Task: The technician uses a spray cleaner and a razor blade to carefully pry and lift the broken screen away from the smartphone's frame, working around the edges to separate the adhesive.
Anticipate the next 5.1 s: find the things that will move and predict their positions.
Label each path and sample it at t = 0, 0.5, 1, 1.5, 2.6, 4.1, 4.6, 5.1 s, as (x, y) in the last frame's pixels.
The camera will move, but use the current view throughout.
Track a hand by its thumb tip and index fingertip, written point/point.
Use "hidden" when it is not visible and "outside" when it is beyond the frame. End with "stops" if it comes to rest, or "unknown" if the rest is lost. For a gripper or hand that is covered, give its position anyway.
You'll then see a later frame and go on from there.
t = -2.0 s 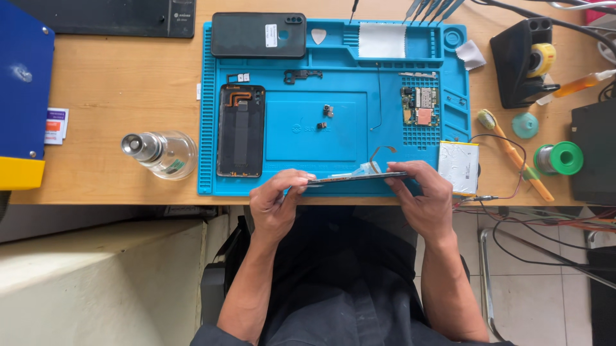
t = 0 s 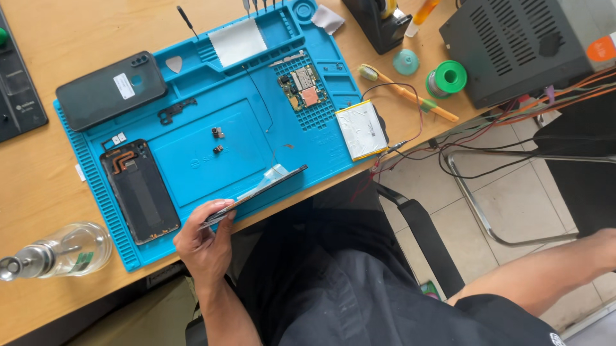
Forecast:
smartphone screen and frame assembly: (255, 194) (255, 196) (253, 204) (257, 205) (263, 205) (252, 202) stops
green spray can: hidden hidden (518, 225) (361, 264) (305, 266) (467, 115) (455, 79) (440, 35)
razor blade: hidden hidden (218, 230) (227, 231) (263, 227) hidden hidden hidden
left hand: (232, 213)/(224, 204) (234, 211)/(224, 209) (223, 225)/(222, 217) (230, 230)/(227, 220) (258, 232)/(243, 223) (224, 223)/(214, 210) (225, 221)/(215, 209) (226, 218)/(215, 207)

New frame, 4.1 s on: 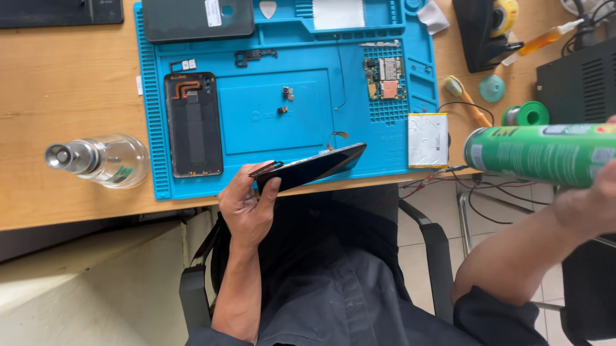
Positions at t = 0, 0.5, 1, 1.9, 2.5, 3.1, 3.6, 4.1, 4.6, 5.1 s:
smartphone screen and frame assembly: (310, 168) (309, 168) (310, 166) (312, 165) (312, 167) (312, 167) (309, 169) (313, 170) (325, 209) (294, 233)
green spray can: (549, 154) (557, 114) (568, 64) (566, 77) (561, 58) (573, 63) (492, 88) stops
orange toothbrush: (472, 106) (472, 106) (472, 106) (514, 134) (506, 133) stops
left hand: (277, 180)/(270, 163) (277, 178)/(270, 163) (278, 176)/(270, 161) (279, 177)/(272, 160) (280, 177)/(273, 164) (280, 177)/(273, 164) (280, 179)/(273, 166) (281, 182)/(275, 169) (301, 218)/(290, 197) (258, 262)/(303, 212)

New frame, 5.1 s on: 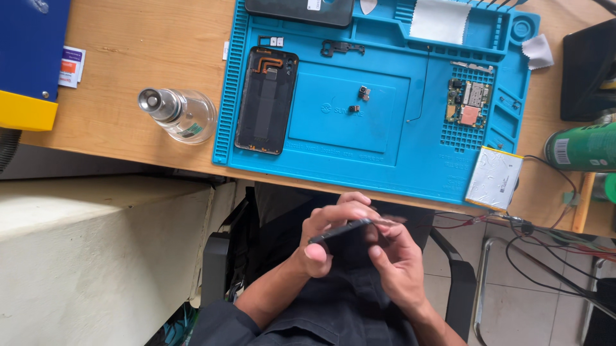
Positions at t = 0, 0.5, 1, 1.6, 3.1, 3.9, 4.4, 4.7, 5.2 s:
smartphone screen and frame assembly: (342, 235) (364, 250) (364, 249) (360, 250) (394, 170) (395, 184) (388, 184) (385, 185) (393, 186)
razor blade: hidden (403, 243) hidden hidden (405, 202) (392, 211) (397, 200) (393, 191) (396, 208)
left hand: (313, 257)/(364, 220) (321, 266)/(387, 239) (320, 261)/(385, 239) (318, 264)/(381, 242) (391, 197)/(399, 197) (383, 203)/(390, 199) (377, 198)/(379, 193) (377, 197)/(379, 194) (386, 201)/(390, 196)
right hand: (377, 250)/(380, 234) (407, 245)/(409, 238) (400, 245)/(407, 242) (394, 247)/(399, 244) (401, 206)/(405, 205) (395, 211)/(391, 211) (397, 191)/(392, 194) (396, 186)/(395, 194) (395, 202)/(394, 205)

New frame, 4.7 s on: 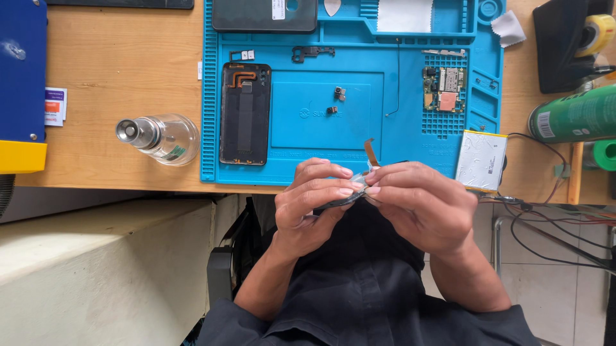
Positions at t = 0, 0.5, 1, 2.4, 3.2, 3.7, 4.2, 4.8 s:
razor blade: (366, 192) (370, 208) (371, 211) (376, 215) (372, 222) (376, 220) (375, 218) (372, 210)
left hand: (354, 199)/(353, 196) (363, 201)/(364, 197) (367, 201)/(369, 197) (365, 204)/(369, 204) (365, 205)/(370, 204) (365, 205)/(370, 203) (366, 207)/(369, 203) (362, 211)/(374, 213)
right hand: (367, 187)/(368, 194) (368, 203)/(367, 206) (373, 205)/(368, 210) (379, 213)/(377, 219) (379, 218)/(371, 223) (379, 212)/(373, 216) (376, 212)/(375, 216) (367, 207)/(370, 211)

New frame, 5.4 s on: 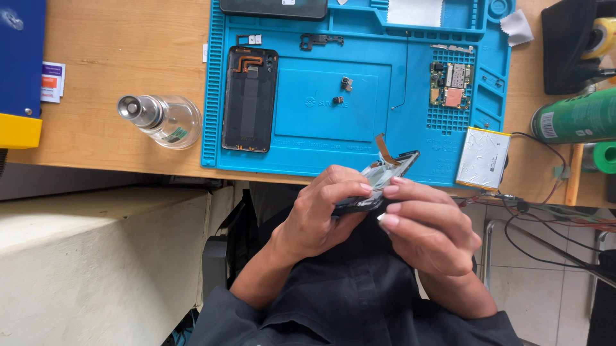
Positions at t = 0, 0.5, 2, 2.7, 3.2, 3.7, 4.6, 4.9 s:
smartphone screen and frame assembly: (377, 180) (394, 181) (400, 187) (395, 188) (397, 183) (394, 180) (389, 177) (374, 173)
razor blade: (382, 218) (408, 210) (415, 218) (416, 210) (409, 210) (406, 208) (416, 214) (388, 194)
left hand: (379, 199)/(374, 189) (394, 193)/(395, 190) (391, 208)/(397, 198) (389, 201)/(386, 194) (395, 199)/(387, 196) (396, 192)/(395, 193) (385, 188)/(378, 185) (365, 182)/(354, 181)
right hand: (378, 219)/(380, 218) (405, 205)/(413, 212) (421, 219)/(421, 220) (423, 208)/(423, 215) (410, 214)/(419, 212) (402, 200)/(409, 208) (397, 208)/(413, 212) (381, 188)/(392, 193)

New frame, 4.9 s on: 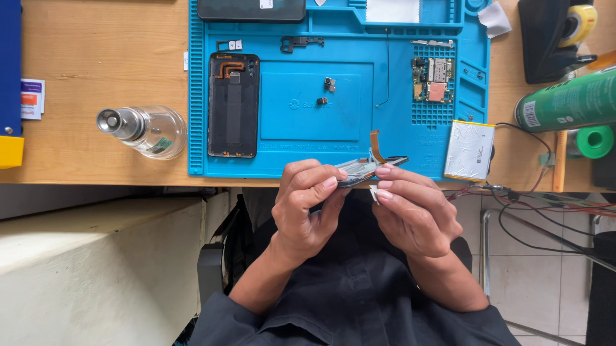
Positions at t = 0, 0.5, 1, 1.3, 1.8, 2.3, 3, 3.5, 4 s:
left hand: (350, 183)/(338, 182) (353, 185)/(339, 186) (357, 189)/(343, 192) (357, 191)/(344, 195) (361, 194)/(349, 199) (355, 192)/(343, 196) (355, 194)/(344, 198) (337, 188)/(321, 189) (345, 197)/(328, 199)

